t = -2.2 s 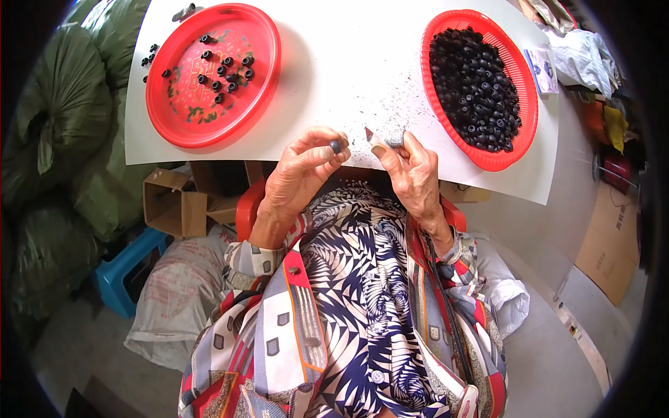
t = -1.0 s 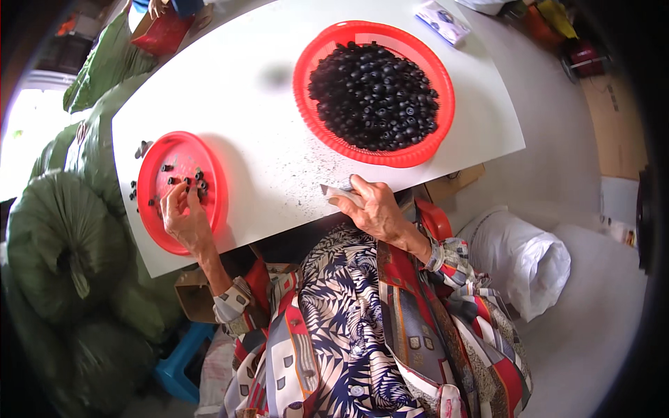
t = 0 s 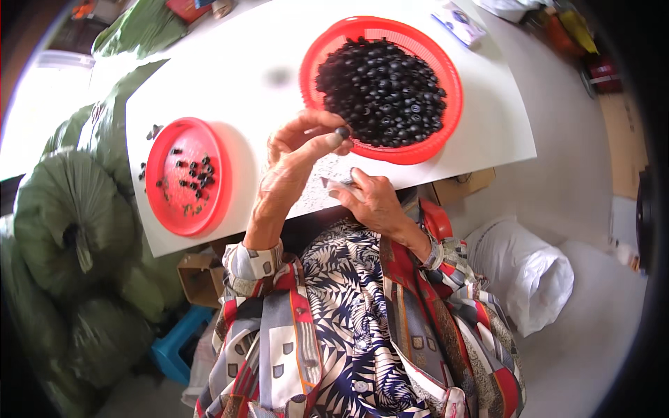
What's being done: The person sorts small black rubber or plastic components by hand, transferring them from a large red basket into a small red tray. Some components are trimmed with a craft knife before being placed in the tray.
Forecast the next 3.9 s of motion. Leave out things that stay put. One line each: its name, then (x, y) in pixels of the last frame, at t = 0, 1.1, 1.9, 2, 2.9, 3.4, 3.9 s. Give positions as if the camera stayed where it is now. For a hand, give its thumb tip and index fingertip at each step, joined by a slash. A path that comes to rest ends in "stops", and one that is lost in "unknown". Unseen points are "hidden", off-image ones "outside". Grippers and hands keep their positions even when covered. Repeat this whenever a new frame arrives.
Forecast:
craft knife with wrapped handle: (336, 186) (310, 202) (308, 202) (307, 202) (302, 206) (311, 187) (323, 191)
small black rubber component: (342, 133) (287, 196) (290, 198) (289, 198) (283, 203) stops
left hand: (332, 139)/(337, 126) (279, 203)/(278, 188) (282, 205)/(282, 189) (283, 204)/(282, 189) (276, 207)/(277, 199) (267, 207)/(270, 196) (272, 207)/(275, 193)
right hand: (331, 197)/(349, 190) (308, 217)/(331, 201) (306, 217)/(331, 202) (306, 217)/(331, 202) (301, 216)/(321, 203) (312, 196)/(337, 193) (324, 197)/(345, 195)

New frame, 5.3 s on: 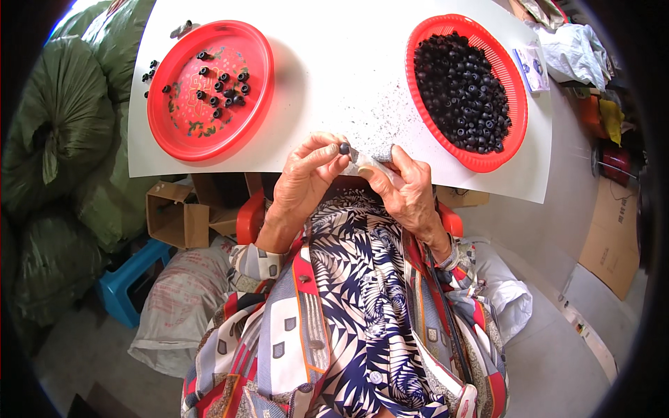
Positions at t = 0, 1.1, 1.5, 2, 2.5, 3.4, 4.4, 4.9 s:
craft knife with wrapped handle: (367, 162) (359, 165) (356, 162) (359, 136) (365, 147) (381, 150) (372, 148) (382, 152)
small black rubber component: (344, 148) (339, 152) (338, 151) (335, 174) (332, 150) (240, 91) hidden hidden
left hand: (328, 148)/(333, 138) (327, 152)/(333, 142) (325, 152)/(330, 141) (326, 173)/(328, 165) (321, 153)/(330, 140) (234, 100)/(233, 90) (425, 94)/(440, 86) (411, 120)/(418, 95)
right hand: (363, 171)/(384, 170) (354, 174)/(377, 170) (352, 174)/(374, 168) (357, 145)/(372, 149) (367, 154)/(382, 158) (383, 163)/(381, 154) (370, 156)/(364, 137) (379, 155)/(392, 164)

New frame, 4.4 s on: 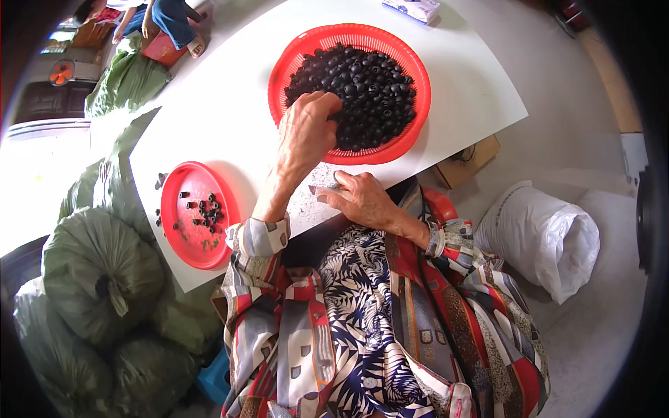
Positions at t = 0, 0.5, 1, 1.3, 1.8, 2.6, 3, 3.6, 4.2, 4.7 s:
craft knife with wrapped handle: (323, 193) (334, 191) (338, 188) (329, 193) (317, 200) (309, 211) (309, 212) (304, 216) (308, 193) (315, 200)
small black rubber component: hidden (310, 155) (279, 198) (284, 199) (283, 207) (289, 210) (290, 211) (288, 216) stops
left hand: (329, 123)/(334, 106) (309, 165)/(300, 143) (274, 204)/(273, 191) (276, 207)/(276, 193) (275, 211)/(279, 198) (279, 216)/(282, 204) (278, 217)/(282, 206) (278, 217)/(280, 211) (273, 224)/(277, 213) (278, 223)/(282, 209)
right hand: (325, 200)/(312, 190) (329, 196)/(351, 193) (338, 193)/(361, 192) (327, 203)/(353, 194) (317, 210)/(327, 198) (307, 224)/(330, 207) (309, 224)/(329, 207) (304, 227)/(323, 212) (309, 197)/(337, 195) (316, 205)/(341, 201)

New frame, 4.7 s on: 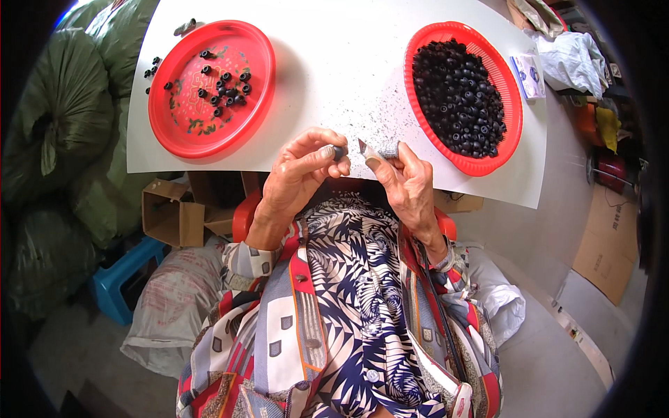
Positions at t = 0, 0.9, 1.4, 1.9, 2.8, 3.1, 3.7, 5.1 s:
craft knife with wrapped handle: (370, 154) (367, 166) (366, 166) (363, 165) (350, 167) (348, 166) (351, 164) (384, 180)
small black rubber component: (338, 153) (344, 147) (345, 151) (343, 152) (326, 151) (331, 153) (333, 153) (229, 78)
left hand: (326, 151)/(339, 140) (328, 142)/(341, 134) (333, 151)/(342, 137) (332, 153)/(336, 140) (315, 149)/(318, 144) (321, 153)/(324, 143) (324, 152)/(326, 143) (224, 93)/(222, 82)
right hand: (372, 159)/(392, 170) (360, 175)/(384, 177) (358, 176)/(379, 175) (355, 179)/(374, 174) (345, 177)/(370, 175) (343, 179)/(369, 174) (347, 176)/(373, 174) (380, 187)/(394, 186)

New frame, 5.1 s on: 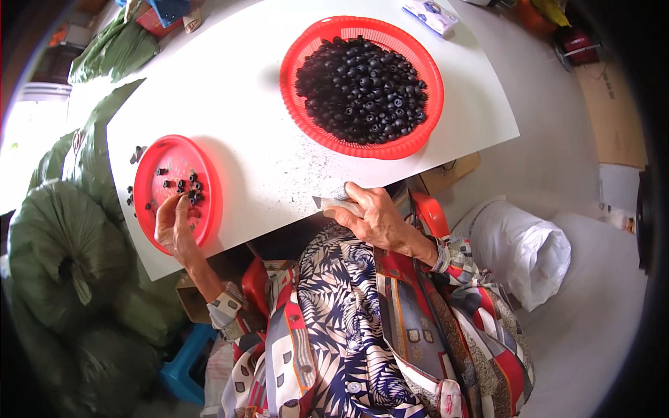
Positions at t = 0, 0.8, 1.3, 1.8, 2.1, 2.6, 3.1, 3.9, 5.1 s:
craft knife with wrapped handle: (332, 205) (325, 208) (328, 207) (330, 204) (333, 196) (319, 187) (310, 194) (312, 192) (298, 204)
small black rubber component: (181, 187) hidden hidden (164, 203) stops
small black rubber component: hidden hidden (310, 142) (275, 185) (277, 185) (278, 187) (283, 192) (288, 190) (279, 201)
left hand: (183, 200)/(178, 192) (332, 132)/(331, 126) (305, 149)/(308, 136) (263, 190)/(269, 177) (266, 192)/(271, 175) (268, 196)/(274, 182) (274, 198)/(279, 182) (280, 192)/(290, 185) (267, 205)/(272, 194)
right hand: (330, 214)/(346, 204) (320, 216)/(339, 205) (324, 212)/(341, 203) (332, 213)/(341, 205) (329, 204)/(353, 199) (317, 194)/(344, 186) (308, 204)/(336, 195) (312, 198)/(340, 192) (297, 217)/(318, 203)

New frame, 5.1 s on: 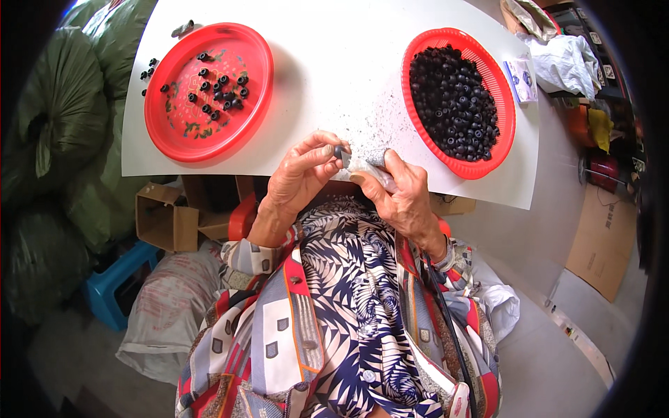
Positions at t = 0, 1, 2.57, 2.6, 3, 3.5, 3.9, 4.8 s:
craft knife with wrapped handle: (361, 165) (349, 170) (348, 169) (348, 169) (348, 159) (355, 165) (365, 173) (361, 174)
small black rubber component: (339, 153) (329, 158) (329, 157) (329, 157) (328, 162) (316, 152) (320, 155) hidden
left hand: (324, 149)/(333, 141) (318, 153)/(325, 150) (325, 164)/(322, 149) (324, 164)/(322, 149) (322, 169)/(318, 155) (307, 154)/(313, 140) (314, 153)/(321, 146) (353, 93)/(357, 83)
right hand: (355, 177)/(379, 175) (345, 179)/(370, 175) (345, 188)/(346, 178) (345, 188)/(345, 178) (345, 179)/(345, 171) (356, 176)/(359, 172) (364, 177)/(379, 183) (357, 183)/(366, 179)

